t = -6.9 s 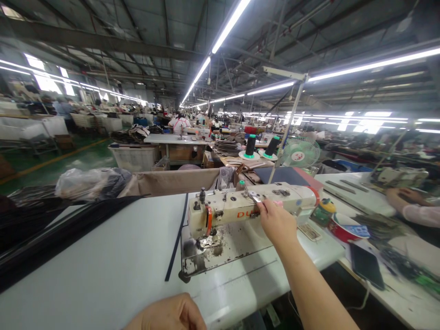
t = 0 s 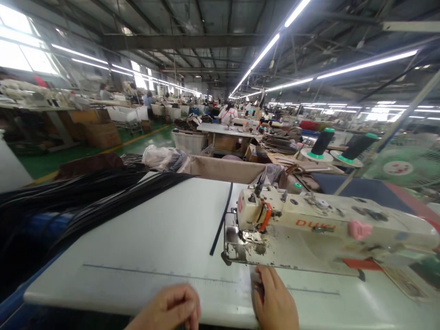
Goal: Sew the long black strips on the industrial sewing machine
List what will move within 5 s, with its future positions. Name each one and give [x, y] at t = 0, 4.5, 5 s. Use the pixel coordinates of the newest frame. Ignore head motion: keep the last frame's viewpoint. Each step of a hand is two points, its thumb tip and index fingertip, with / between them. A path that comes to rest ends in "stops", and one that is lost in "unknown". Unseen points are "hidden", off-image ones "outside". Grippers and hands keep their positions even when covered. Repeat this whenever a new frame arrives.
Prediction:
long black strip: [222, 219] [216, 238] [214, 236]
left hand: [200, 290]/[201, 297] [219, 239]/[219, 242] [216, 238]/[218, 237]

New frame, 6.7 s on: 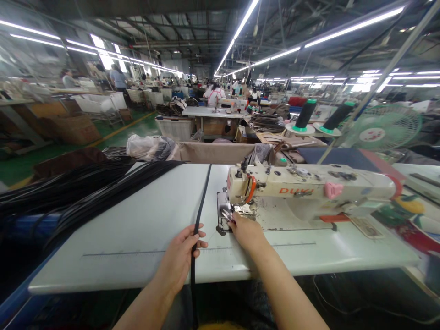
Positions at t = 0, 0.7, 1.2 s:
red-handled thread snips: [228, 218] [229, 235] [219, 237]
long black strip: [196, 231] [208, 230] [209, 231]
left hand: [201, 233]/[201, 226] [214, 240]/[213, 229] [218, 240]/[216, 233]
right hand: [233, 222]/[234, 221] [230, 237]/[230, 239] [224, 239]/[224, 239]

